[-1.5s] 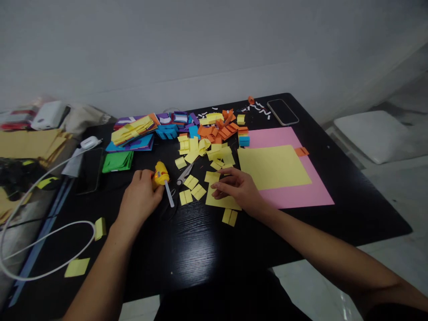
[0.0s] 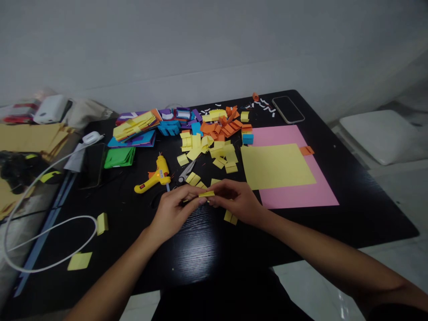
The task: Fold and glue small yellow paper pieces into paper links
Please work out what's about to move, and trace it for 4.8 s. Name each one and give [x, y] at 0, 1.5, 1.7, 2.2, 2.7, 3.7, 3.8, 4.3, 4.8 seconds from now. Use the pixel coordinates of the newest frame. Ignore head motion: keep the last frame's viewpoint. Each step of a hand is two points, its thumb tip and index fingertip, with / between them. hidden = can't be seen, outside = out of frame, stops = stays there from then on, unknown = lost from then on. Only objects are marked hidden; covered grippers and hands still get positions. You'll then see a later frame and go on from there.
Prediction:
yellow hot glue gun: [158, 176] [158, 176] [158, 176] [158, 176] [158, 176] [164, 167] [166, 167] [187, 191] [190, 190]
small folded yellow paper piece: [207, 193] [207, 196] [208, 196] [207, 193] [207, 193] [211, 183] [212, 182] [218, 179] [216, 178]
left hand: [205, 199]/[206, 194] [207, 198]/[206, 202] [206, 199]/[206, 203] [205, 197]/[207, 200] [209, 202]/[207, 207] [162, 178]/[158, 167] [168, 175]/[164, 167] [191, 196]/[190, 196] [195, 195]/[189, 199]
right hand: [208, 201]/[206, 192] [209, 195]/[211, 201] [209, 195]/[212, 202] [208, 193]/[210, 195] [206, 197]/[213, 193] [211, 188]/[214, 185] [212, 187]/[216, 183] [218, 179]/[224, 178] [218, 180]/[222, 177]

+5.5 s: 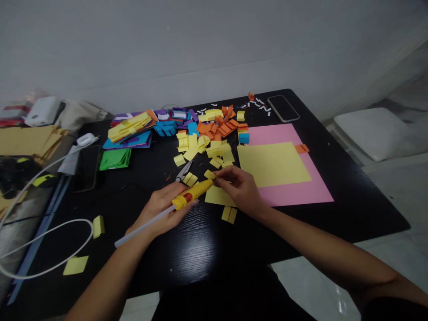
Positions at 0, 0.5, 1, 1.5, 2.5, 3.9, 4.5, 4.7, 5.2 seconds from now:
yellow hot glue gun: [191, 193] [191, 193] [170, 177] [158, 170] [156, 175] stops
small folded yellow paper piece: [210, 176] [210, 175] [212, 172] [207, 181] [203, 195] [203, 194] [203, 194] [202, 191] [206, 192]
left hand: [195, 200]/[188, 205] [196, 199]/[187, 205] [169, 185]/[168, 175] [155, 176]/[153, 167] [201, 196]/[202, 197] [200, 196]/[202, 197] [199, 197]/[206, 196] [201, 196]/[200, 185] [204, 197]/[203, 201]
right hand: [213, 180]/[217, 177] [215, 179]/[217, 177] [217, 177]/[218, 175] [211, 186]/[211, 183] [205, 196]/[205, 196] [204, 196]/[206, 201] [206, 197]/[204, 196] [205, 197]/[204, 192] [205, 198]/[207, 186]

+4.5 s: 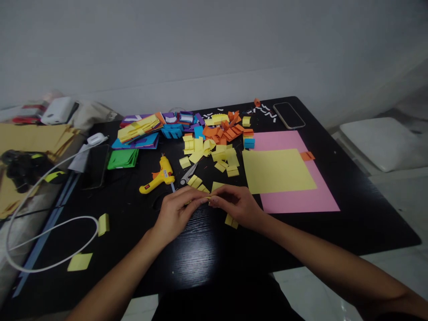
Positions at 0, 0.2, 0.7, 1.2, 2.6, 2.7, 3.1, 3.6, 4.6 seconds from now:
small folded yellow paper piece: [209, 197] [208, 194] [211, 195] [211, 196] [208, 199] [208, 200] [209, 196] [224, 177] [232, 172]
long yellow paper rectangle: [219, 186] [219, 186] [219, 186] [219, 186] [219, 186] [219, 186] [219, 186] [219, 186] [217, 197]
left hand: [204, 199]/[211, 199] [206, 198]/[205, 188] [209, 200]/[207, 204] [207, 199]/[206, 206] [206, 199]/[205, 204] [207, 200]/[206, 205] [207, 199]/[204, 206] [198, 192]/[200, 192] [210, 201]/[212, 197]
right hand: [211, 200]/[209, 199] [210, 200]/[209, 195] [210, 201]/[212, 189] [209, 201]/[211, 193] [208, 203]/[211, 206] [208, 203]/[210, 206] [210, 199]/[211, 205] [223, 179]/[222, 178] [214, 194]/[217, 186]

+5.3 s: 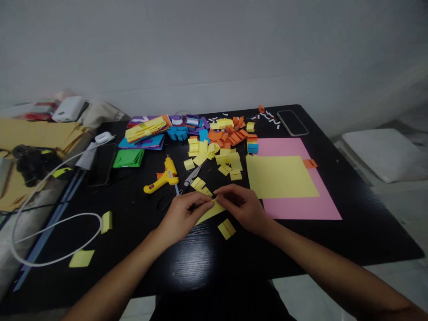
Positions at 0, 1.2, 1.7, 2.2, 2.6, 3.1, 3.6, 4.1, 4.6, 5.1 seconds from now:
long yellow paper rectangle: [211, 210] [211, 200] [210, 197] [210, 200] [211, 204] [211, 205] [210, 207] [209, 207] [210, 209] [211, 210]
left hand: [213, 203]/[213, 206] [203, 191]/[201, 196] [208, 206]/[208, 194] [203, 197]/[201, 197] [211, 205]/[217, 196] [208, 199]/[211, 198] [209, 203]/[212, 200] [207, 201]/[210, 199] [209, 203]/[212, 202] [211, 204]/[215, 203]
right hand: [218, 198]/[214, 194] [214, 211]/[214, 196] [215, 207]/[215, 194] [219, 197]/[220, 196] [218, 198]/[219, 198] [217, 200]/[216, 197] [216, 201]/[215, 198] [216, 202]/[214, 198] [214, 206]/[214, 201] [214, 207]/[215, 203]

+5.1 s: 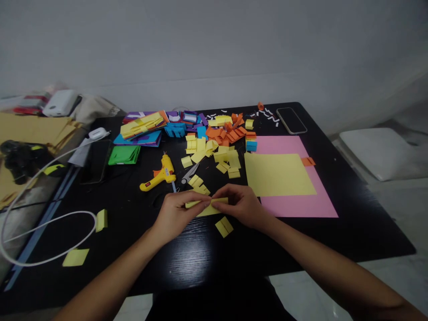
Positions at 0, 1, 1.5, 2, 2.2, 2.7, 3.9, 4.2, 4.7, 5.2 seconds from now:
long yellow paper rectangle: [209, 208] [216, 207] [215, 205] [212, 201] [207, 195] [204, 191] [209, 194] [210, 195] [209, 193] [210, 198]
left hand: [209, 202]/[212, 201] [210, 207]/[213, 202] [205, 202]/[209, 199] [199, 199]/[201, 194] [192, 193]/[193, 188] [190, 189]/[190, 180] [196, 197]/[196, 178] [202, 194]/[202, 191] [195, 197]/[201, 197] [209, 201]/[210, 198]
right hand: [211, 205]/[212, 201] [211, 205]/[215, 203] [213, 205]/[216, 198] [215, 202]/[218, 195] [219, 195]/[223, 188] [221, 192]/[223, 182] [215, 199]/[216, 193] [214, 198]/[214, 193] [223, 188]/[219, 189] [214, 201]/[214, 194]

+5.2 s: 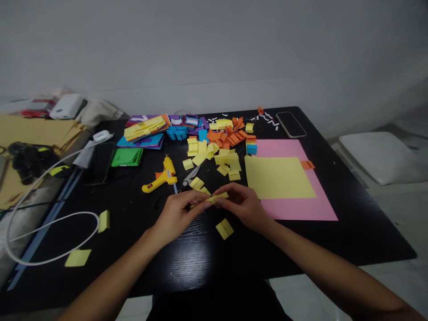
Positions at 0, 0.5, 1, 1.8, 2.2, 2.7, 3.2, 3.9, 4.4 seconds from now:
long yellow paper rectangle: [211, 200] [211, 202] [204, 218] [199, 221] [197, 221] [197, 222] [197, 221] [199, 221] [203, 215]
left hand: [210, 203]/[211, 200] [211, 204]/[210, 205] stops
right hand: [215, 203]/[215, 196] [216, 199]/[219, 195] [215, 202]/[217, 199] [214, 209]/[214, 203] [214, 210]/[215, 207] [214, 210]/[214, 208] [213, 208]/[215, 209] [212, 206]/[215, 209] [215, 200]/[217, 203]

